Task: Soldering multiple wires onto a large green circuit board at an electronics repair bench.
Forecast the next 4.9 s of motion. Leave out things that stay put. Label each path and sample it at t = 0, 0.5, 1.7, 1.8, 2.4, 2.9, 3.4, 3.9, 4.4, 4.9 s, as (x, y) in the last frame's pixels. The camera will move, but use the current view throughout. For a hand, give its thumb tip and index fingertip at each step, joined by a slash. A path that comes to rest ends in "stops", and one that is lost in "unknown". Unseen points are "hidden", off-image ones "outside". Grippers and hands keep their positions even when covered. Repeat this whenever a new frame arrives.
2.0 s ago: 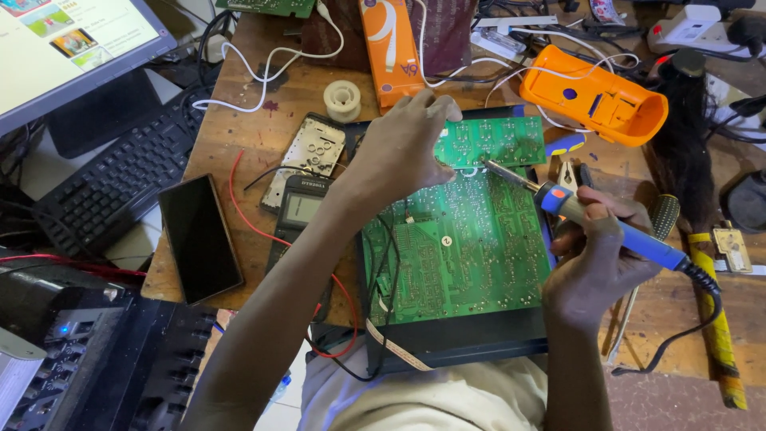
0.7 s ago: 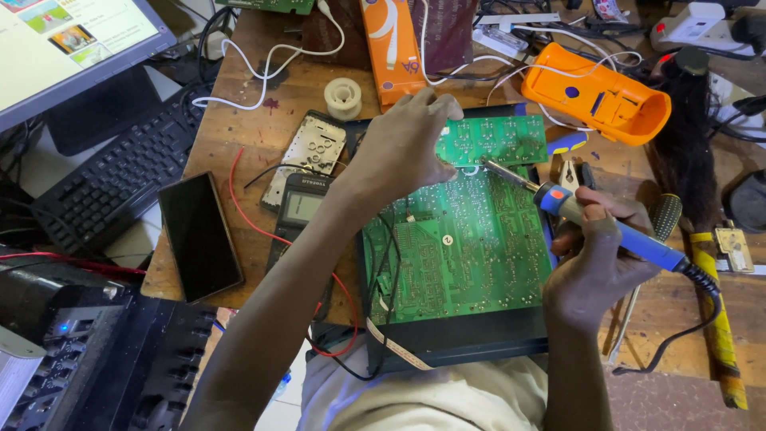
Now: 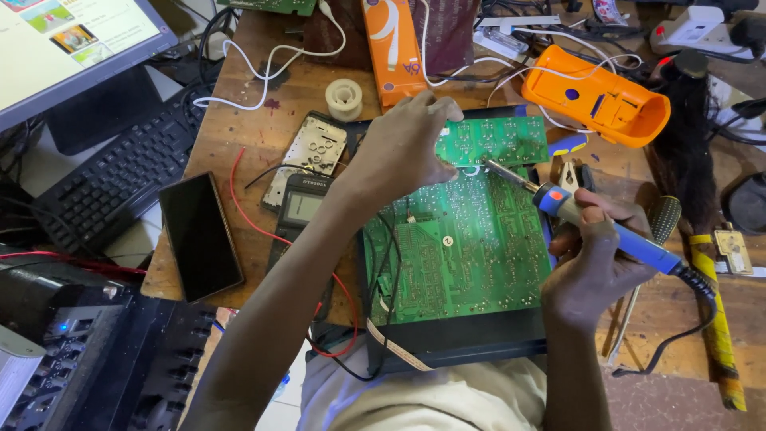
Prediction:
blue soldering iron: (571, 211) (572, 211) (566, 212) (562, 214) (565, 217) (560, 217) (563, 217) (557, 216) stops
right hand: (592, 212)/(581, 204) (595, 215)/(588, 215) (585, 216)/(579, 207) (585, 215)/(579, 208) (589, 226)/(581, 216) (582, 222)/(572, 214) (587, 222)/(577, 215) (581, 219)/(571, 211) (578, 220)/(569, 212) (575, 219)/(564, 211)

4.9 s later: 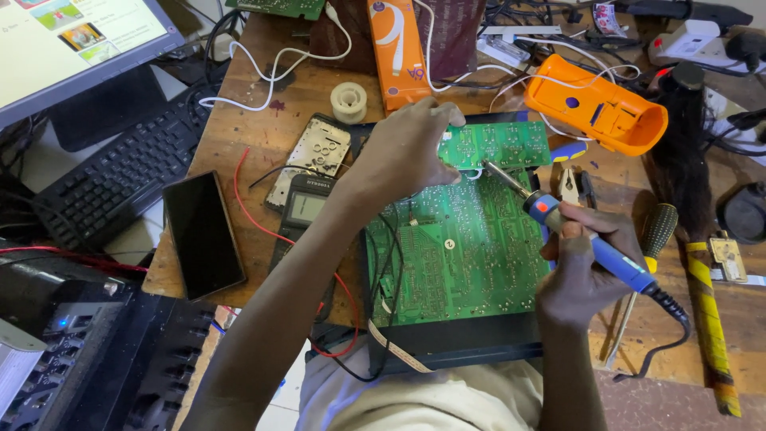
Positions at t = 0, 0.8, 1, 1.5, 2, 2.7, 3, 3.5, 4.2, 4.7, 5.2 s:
blue soldering iron: (555, 220) (560, 224) (559, 224) (557, 223) (557, 223) (550, 223) (550, 227) (552, 229) (550, 231) (562, 229) (616, 231)
right hand: (577, 223)/(567, 214) (585, 229)/(576, 220) (584, 229)/(574, 219) (579, 226)/(570, 218) (579, 227)/(569, 218) (571, 224)/(562, 220) (566, 231)/(555, 224) (570, 236)/(560, 225) (567, 232)/(557, 226) (584, 240)/(574, 229) (636, 247)/(634, 241)

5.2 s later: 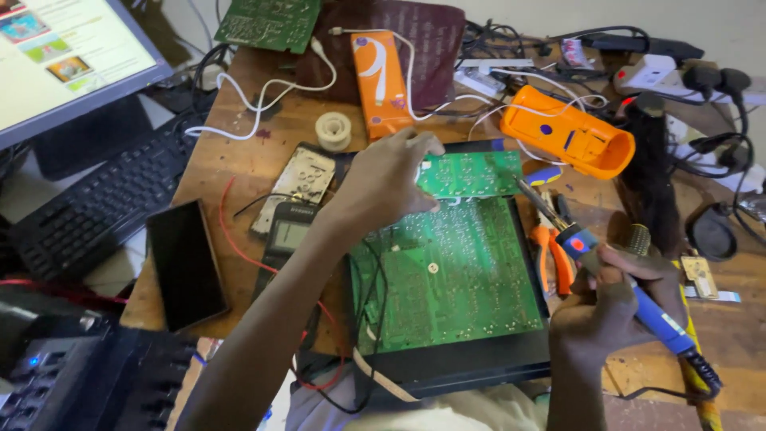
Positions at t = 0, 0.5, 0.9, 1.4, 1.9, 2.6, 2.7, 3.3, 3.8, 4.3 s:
blue soldering iron: (590, 256) (613, 254) (700, 261) outside outside outside outside outside stops
small narrow green circuit board: (469, 175) (470, 173) (473, 172) (474, 167) (471, 172) (474, 171) (475, 172) (466, 168) (467, 164) (463, 151)
left hand: (438, 209)/(439, 153) (440, 209)/(442, 150) (440, 209)/(442, 147) (437, 201)/(448, 152) (444, 203)/(445, 146) (445, 203)/(448, 145) (447, 201)/(449, 146) (430, 202)/(439, 143) (431, 195)/(438, 142) (425, 182)/(434, 129)
right hand: (609, 272)/(607, 266) (631, 275)/(629, 261) (739, 282)/(719, 268) outside outside outside outside (678, 226)/(700, 225) (519, 200)/(523, 147) (506, 172)/(513, 148)

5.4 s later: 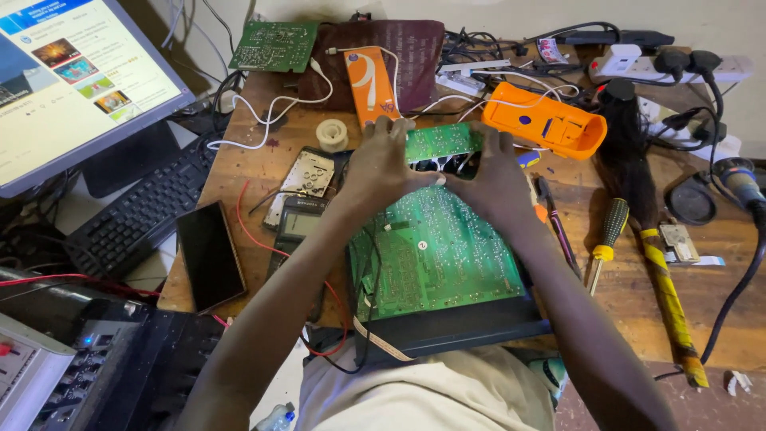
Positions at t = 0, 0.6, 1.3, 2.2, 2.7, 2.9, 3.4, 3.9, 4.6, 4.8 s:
blue soldering iron: (740, 183) (740, 183) (740, 183) (740, 183) (740, 183) (745, 186) outside outside (642, 195) (557, 195)
small narrow green circuit board: (436, 142) (436, 143) (441, 146) stops
left hand: (441, 181)/(413, 127) (441, 176)/(411, 127) (435, 176)/(415, 132) (433, 175)/(416, 134) (450, 170)/(433, 133) (450, 168)/(432, 130) (448, 168)/(426, 129) (444, 169)/(424, 130) (438, 175)/(428, 133) (437, 175)/(424, 131)
right hand: (438, 179)/(471, 125) (441, 180)/(473, 132) (455, 181)/(480, 133) (486, 168)/(495, 141) (682, 210)/(712, 229) (718, 201)/outside outside outside (655, 195)/(662, 204) (562, 187)/(577, 199)

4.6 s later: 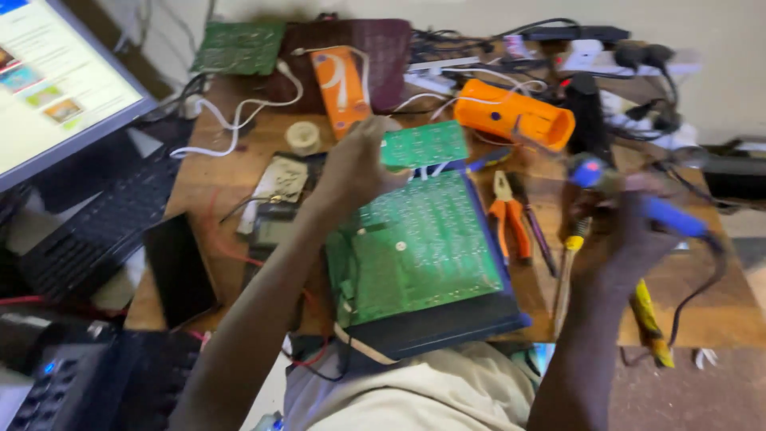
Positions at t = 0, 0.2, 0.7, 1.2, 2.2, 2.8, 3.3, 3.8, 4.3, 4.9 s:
blue soldering iron: (608, 183) (527, 187) (536, 185) (537, 185) (536, 183) (517, 192) (511, 191) (501, 194) stops
right hand: (620, 183)/(627, 192) (532, 179)/(548, 191) (552, 181)/(538, 175) (553, 180)/(537, 175) (537, 181)/(543, 172) (506, 183)/(522, 180) (501, 183)/(510, 178) (490, 190)/(498, 183) (494, 189)/(498, 185) (499, 185)/(503, 184)

